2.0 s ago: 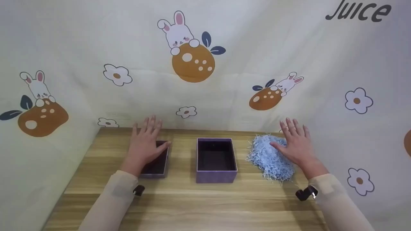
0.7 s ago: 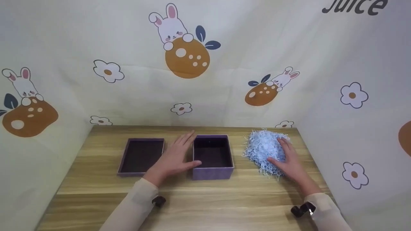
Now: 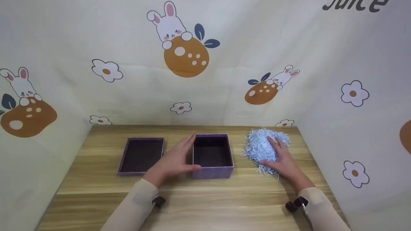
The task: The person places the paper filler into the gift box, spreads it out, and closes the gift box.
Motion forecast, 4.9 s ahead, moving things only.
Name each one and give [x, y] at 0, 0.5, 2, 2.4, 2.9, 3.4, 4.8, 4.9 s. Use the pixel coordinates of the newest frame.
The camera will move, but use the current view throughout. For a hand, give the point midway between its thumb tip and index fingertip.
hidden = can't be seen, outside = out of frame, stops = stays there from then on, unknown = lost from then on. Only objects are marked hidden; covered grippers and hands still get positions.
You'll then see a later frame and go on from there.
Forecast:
light blue shredded paper filler: [265, 150] [264, 149] [265, 137] [261, 134] [246, 133] [227, 141] [210, 150] [208, 151]
right hand: [261, 151] [261, 152] [272, 134] [268, 129] [252, 128] [229, 138] [205, 152] [204, 152]

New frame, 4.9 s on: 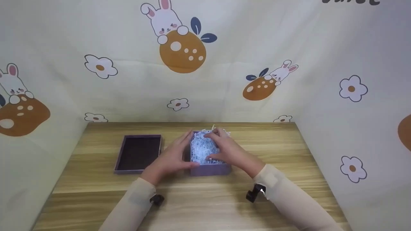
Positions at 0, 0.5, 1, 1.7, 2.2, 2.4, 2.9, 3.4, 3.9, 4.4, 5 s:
right hand: [202, 149] [201, 151] [198, 148] [195, 152] [197, 151] [202, 147] [223, 152] [230, 161] [227, 158] [216, 148] [217, 147]

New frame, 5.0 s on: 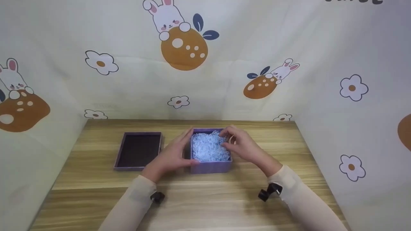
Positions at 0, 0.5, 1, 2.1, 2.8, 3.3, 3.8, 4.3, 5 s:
right hand: [217, 144] [202, 144] [198, 148] [198, 153] [201, 156] [199, 161] [203, 158] [205, 162] [206, 153]

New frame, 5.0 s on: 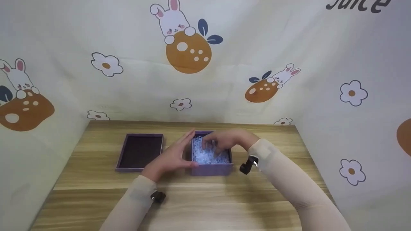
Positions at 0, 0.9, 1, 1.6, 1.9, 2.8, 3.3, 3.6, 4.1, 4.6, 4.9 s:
right hand: [208, 155] [204, 154] [205, 153] [193, 155] [194, 155] [199, 163] [208, 161] [209, 164] [208, 164] [209, 153] [207, 156]

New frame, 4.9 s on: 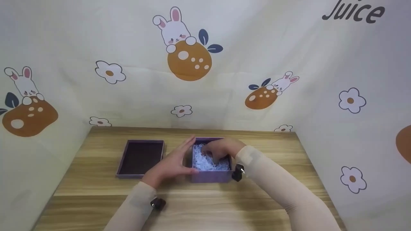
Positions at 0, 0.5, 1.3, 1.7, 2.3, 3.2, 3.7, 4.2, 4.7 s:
left hand: [195, 156] [195, 156] [195, 156] [195, 156] [195, 156] [161, 152] [127, 162] [126, 166] [126, 159]
right hand: [207, 162] [206, 160] [199, 165] [204, 162] [204, 163] [169, 158] [156, 165] [151, 165] [153, 159]

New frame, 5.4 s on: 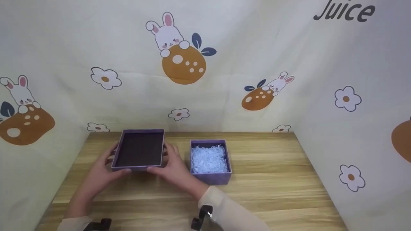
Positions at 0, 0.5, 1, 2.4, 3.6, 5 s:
purple gift box lid with bow: [139, 150] [149, 149] [170, 149] [211, 153] [212, 152] [209, 154]
left hand: [121, 157] [131, 156] [151, 158] [189, 162] [187, 155] [187, 151]
right hand: [151, 155] [162, 154] [184, 156] [223, 160] [230, 153] [227, 152]

